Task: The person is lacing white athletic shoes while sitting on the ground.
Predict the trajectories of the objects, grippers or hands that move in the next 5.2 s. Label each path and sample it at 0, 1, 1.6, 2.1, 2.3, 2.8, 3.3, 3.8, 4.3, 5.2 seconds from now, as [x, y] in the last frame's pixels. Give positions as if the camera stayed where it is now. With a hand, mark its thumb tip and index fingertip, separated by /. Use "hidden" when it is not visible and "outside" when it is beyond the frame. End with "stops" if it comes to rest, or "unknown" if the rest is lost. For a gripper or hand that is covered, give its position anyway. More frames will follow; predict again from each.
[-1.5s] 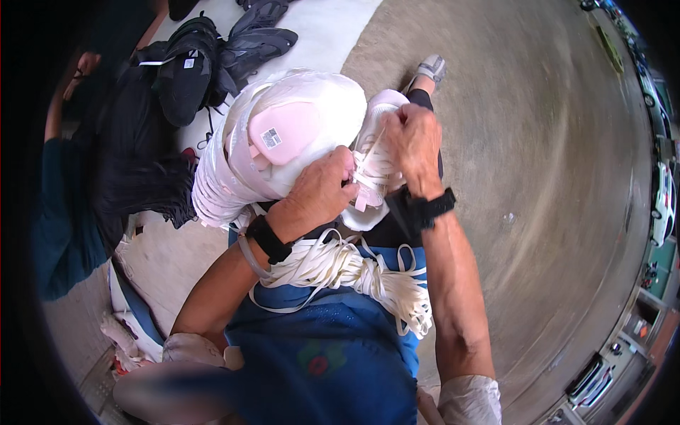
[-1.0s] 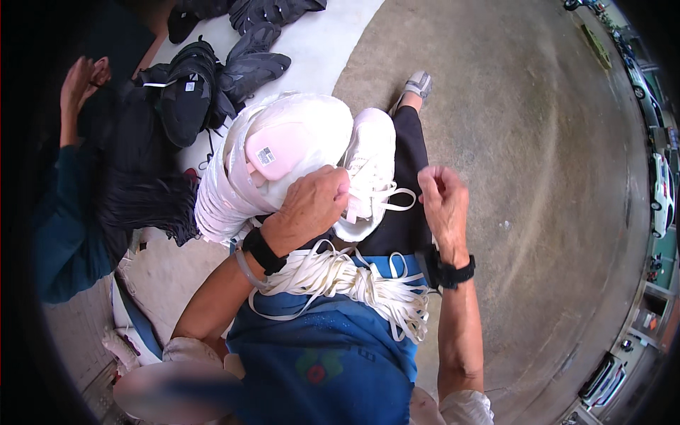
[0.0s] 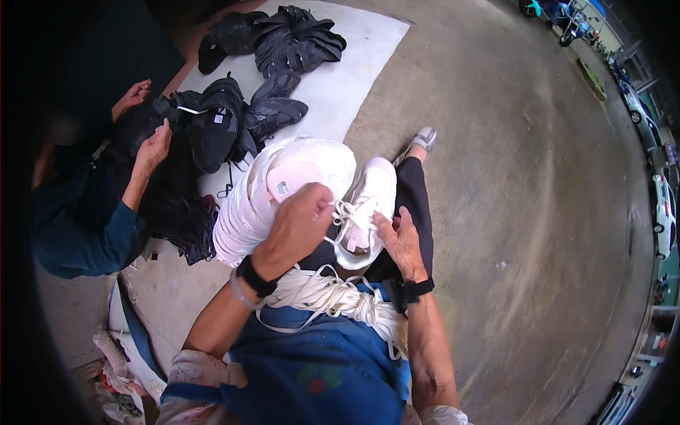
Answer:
laced white and pink shoe upper: [365, 212] [365, 210] [303, 193] [276, 187] [265, 180] [235, 189] [209, 190] [215, 185] [172, 271] hidden
stack of laced white and pink shoe uppers: [274, 193] [270, 191] [231, 215] [229, 220] [227, 213] [231, 211] [205, 215] [213, 202] [183, 253] [214, 268]
left hand: [331, 214]/[330, 202] [248, 196]/[233, 171] [246, 251]/[220, 213] [249, 246]/[218, 206] [240, 256]/[205, 212] [207, 243]/[184, 207] [149, 221]/[141, 195] [161, 193]/[160, 174] [167, 288]/[162, 274] [213, 179]/[208, 187]
right hand: [378, 218]/[402, 211] [381, 220]/[375, 201] [308, 175]/[307, 165] [247, 211]/[260, 195] [227, 212]/[236, 195] [324, 221]/[321, 209] [379, 245]/[371, 244] [334, 236]/[334, 231] [295, 219]/[297, 213] [278, 226]/[285, 221]

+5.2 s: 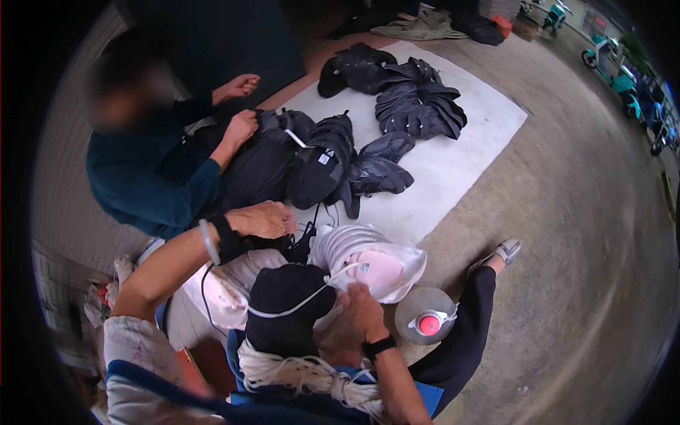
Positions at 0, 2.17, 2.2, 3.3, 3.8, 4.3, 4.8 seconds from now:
stack of unlaced white and pink shoe uppers: [367, 260] [331, 188] [323, 184] [368, 347] [387, 347] [381, 345] [373, 354]
left hand: [297, 228]/[289, 229] [169, 136]/[168, 108] [150, 143]/[145, 113] outside [299, 384]/[291, 310] [304, 367]/[301, 312] [306, 405]/[298, 349]
right hand: [341, 293]/[350, 289] [346, 284]/[354, 254] [346, 285]/[355, 251] [451, 345]/[435, 324] [452, 356]/[445, 349] outside/[405, 416] [375, 399]/[400, 388]

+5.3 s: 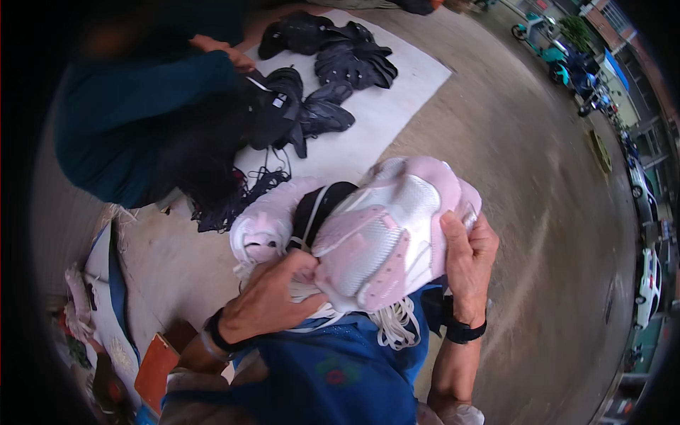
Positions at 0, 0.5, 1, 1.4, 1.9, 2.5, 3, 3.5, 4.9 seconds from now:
stack of unlaced white and pink shoe uppers: [391, 234] [377, 215] [370, 219] [370, 218] [372, 226] [370, 229] [332, 219] [312, 206] [416, 221]
left hand: [321, 296]/[311, 269] [341, 317]/[329, 273] [326, 298]/[329, 264] [342, 303]/[325, 248] [340, 305]/[307, 231] [335, 306]/[302, 242] [280, 287]/[250, 227] [215, 278]/[198, 227] [422, 286]/[404, 246]
right hand: [449, 213]/[445, 200] [411, 176]/[408, 184] [436, 218]/[426, 201] [411, 228]/[412, 203] [386, 260]/[394, 226] [446, 209]/[441, 210] [401, 180]/[398, 196] [389, 193]/[385, 181] [455, 226]/[455, 226]

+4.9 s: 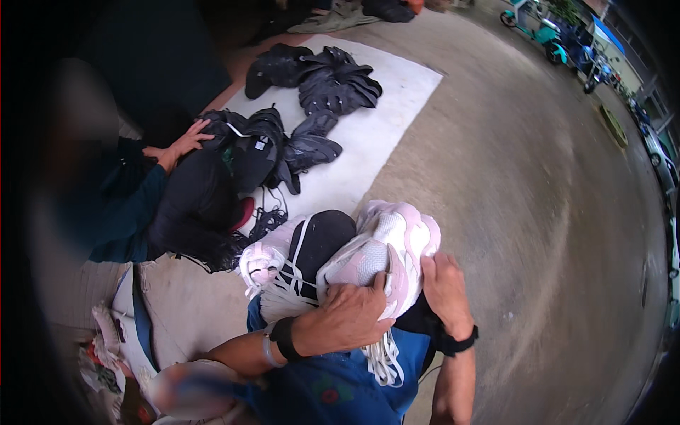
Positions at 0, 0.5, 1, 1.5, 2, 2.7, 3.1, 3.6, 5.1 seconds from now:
left hand: [390, 324]/[369, 283] [375, 338]/[379, 309] [343, 309]/[364, 269] [361, 317]/[388, 289] [377, 301]/[393, 277] [362, 315]/[374, 290] [354, 282]/[361, 250] [346, 268]/[357, 250] [336, 269]/[328, 271]
right hand: [426, 255]/[432, 252] [377, 297]/[404, 260] [384, 303]/[412, 270] [401, 302]/[413, 279] [414, 289]/[414, 284] [395, 302]/[404, 298] [393, 290]/[398, 270] [374, 316]/[380, 274] [366, 305]/[374, 264]

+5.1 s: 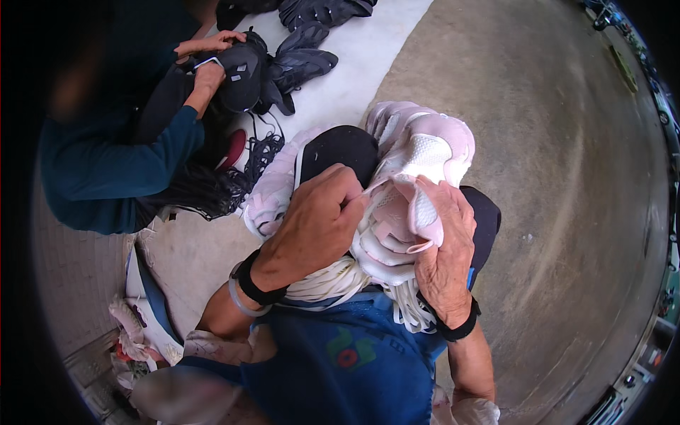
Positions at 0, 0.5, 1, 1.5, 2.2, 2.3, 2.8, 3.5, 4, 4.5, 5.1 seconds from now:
single white shoelace: hidden hidden hidden hidden [451, 309] [461, 319] [503, 321] [552, 330] [633, 312] [414, 220] [407, 180]
left hand: [360, 196]/[350, 199] [366, 198]/[359, 199] [363, 248]/[394, 198] [380, 311]/[397, 304] [425, 323]/[449, 301] [444, 329]/[469, 310] [430, 344]/[424, 350] [403, 334]/[395, 334] [430, 309]/[448, 304] [296, 109]/[324, 102] [382, 206]/[387, 165]
right hand: [400, 238]/[409, 186] [394, 231]/[387, 192] [408, 251]/[441, 199] [418, 322]/[426, 310] [460, 322]/[457, 321] [475, 329]/[470, 334] [545, 324]/[546, 324] [639, 369]/[640, 355] [579, 300]/[555, 289] [506, 290]/[476, 295] [422, 229]/[466, 196]

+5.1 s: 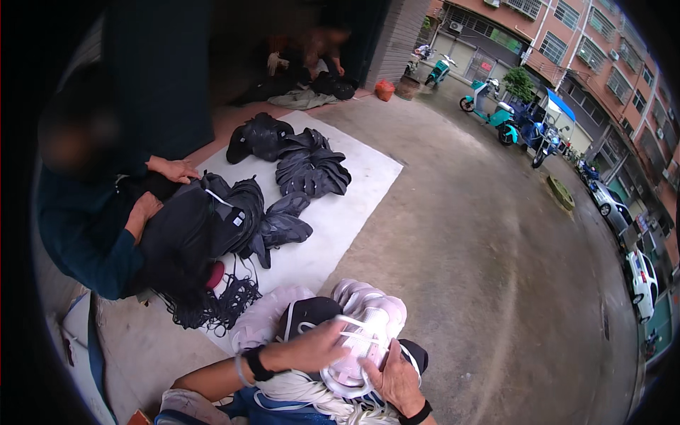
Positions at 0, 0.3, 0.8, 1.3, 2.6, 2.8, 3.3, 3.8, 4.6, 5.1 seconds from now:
single white shoelace: [359, 331] [341, 352] [363, 345] [347, 359] [358, 362] [364, 361] [362, 362] [368, 360] [385, 363] [372, 360]
left hand: [343, 346]/[347, 321] [354, 383]/[357, 341] [309, 340]/[319, 339] [294, 337]/[299, 335] [326, 377]/[328, 366] [338, 381]/[351, 360] [338, 379]/[352, 367] [324, 336]/[330, 330] [372, 356]/[377, 365] [347, 324]/[349, 329]
right hand: [368, 362]/[399, 342] [365, 368]/[398, 345] [418, 392]/[411, 392] [422, 351]/[428, 345] [412, 368]/[413, 366] [371, 381]/[394, 355] [376, 388]/[395, 356] [411, 386]/[408, 372] outside/[341, 420] [420, 382]/[416, 379]

